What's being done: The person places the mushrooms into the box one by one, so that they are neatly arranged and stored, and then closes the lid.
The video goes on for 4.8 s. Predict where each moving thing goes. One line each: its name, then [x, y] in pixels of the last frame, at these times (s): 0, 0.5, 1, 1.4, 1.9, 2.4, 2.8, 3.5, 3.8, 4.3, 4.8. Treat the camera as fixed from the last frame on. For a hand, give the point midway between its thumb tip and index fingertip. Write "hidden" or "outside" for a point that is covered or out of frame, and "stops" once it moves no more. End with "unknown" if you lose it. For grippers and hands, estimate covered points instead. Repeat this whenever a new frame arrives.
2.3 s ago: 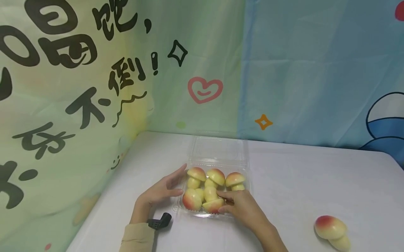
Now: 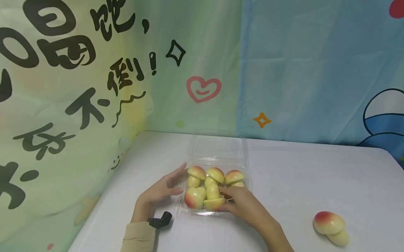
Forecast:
yellow toy mushroom with red cap: [331, 227] [331, 227] [331, 227] [331, 227] [331, 227] [331, 227] [330, 232] [301, 202] [293, 198] [286, 197] [281, 192]
right hand: [221, 196] [223, 195] [225, 192] [249, 180] [316, 180] [339, 207] [323, 214] [297, 190] [292, 190] [287, 193] [282, 189]

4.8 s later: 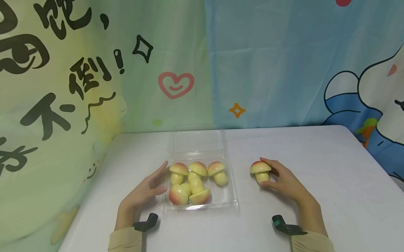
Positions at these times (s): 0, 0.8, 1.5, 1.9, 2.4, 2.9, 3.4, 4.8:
yellow toy mushroom with red cap: [261, 172] [259, 171] [255, 167] [249, 167] [243, 169] [241, 172] [245, 173] [237, 180]
right hand: [262, 170] [262, 171] [258, 166] [252, 165] [246, 168] [241, 171] [241, 171] [240, 180]

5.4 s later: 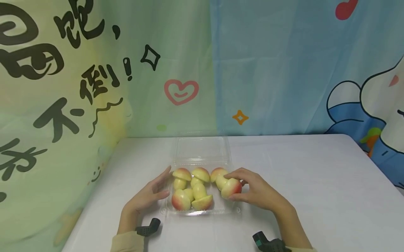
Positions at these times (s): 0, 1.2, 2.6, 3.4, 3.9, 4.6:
yellow toy mushroom with red cap: [229, 187] [226, 188] [222, 196] [218, 197] stops
right hand: [231, 186] [227, 187] [225, 191] [221, 194] stops

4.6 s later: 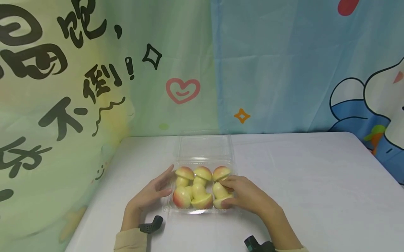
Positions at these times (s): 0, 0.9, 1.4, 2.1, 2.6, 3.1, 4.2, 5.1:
right hand: [224, 192] [223, 188] [228, 177] [241, 148] [238, 142] [235, 146] [236, 142] [238, 142]

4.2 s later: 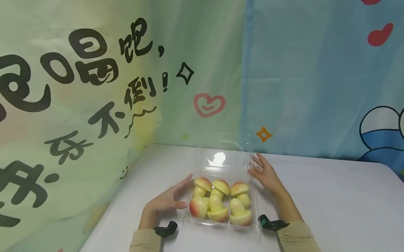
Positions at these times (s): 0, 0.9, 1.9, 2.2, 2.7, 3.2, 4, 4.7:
yellow toy mushroom with red cap: [217, 211] [217, 211] [217, 211] [217, 211] [217, 211] [217, 211] [219, 206] [221, 203]
yellow toy mushroom with red cap: [240, 213] [240, 213] [240, 213] [240, 213] [240, 213] [240, 213] [241, 209] [242, 204]
left hand: [196, 187] [195, 188] [196, 188] [196, 188] [196, 188] [196, 187] [195, 175] [195, 182]
right hand: [256, 159] [258, 159] [262, 164] [259, 168] [261, 169] [259, 180] [257, 179] [258, 183]

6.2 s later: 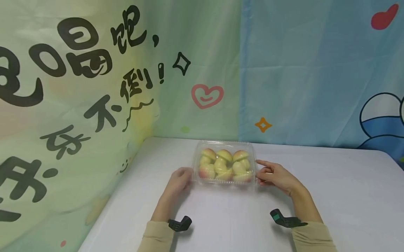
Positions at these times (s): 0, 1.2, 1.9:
left hand: [198, 168] [200, 177] [200, 175]
right hand: [259, 166] [258, 177] [259, 175]

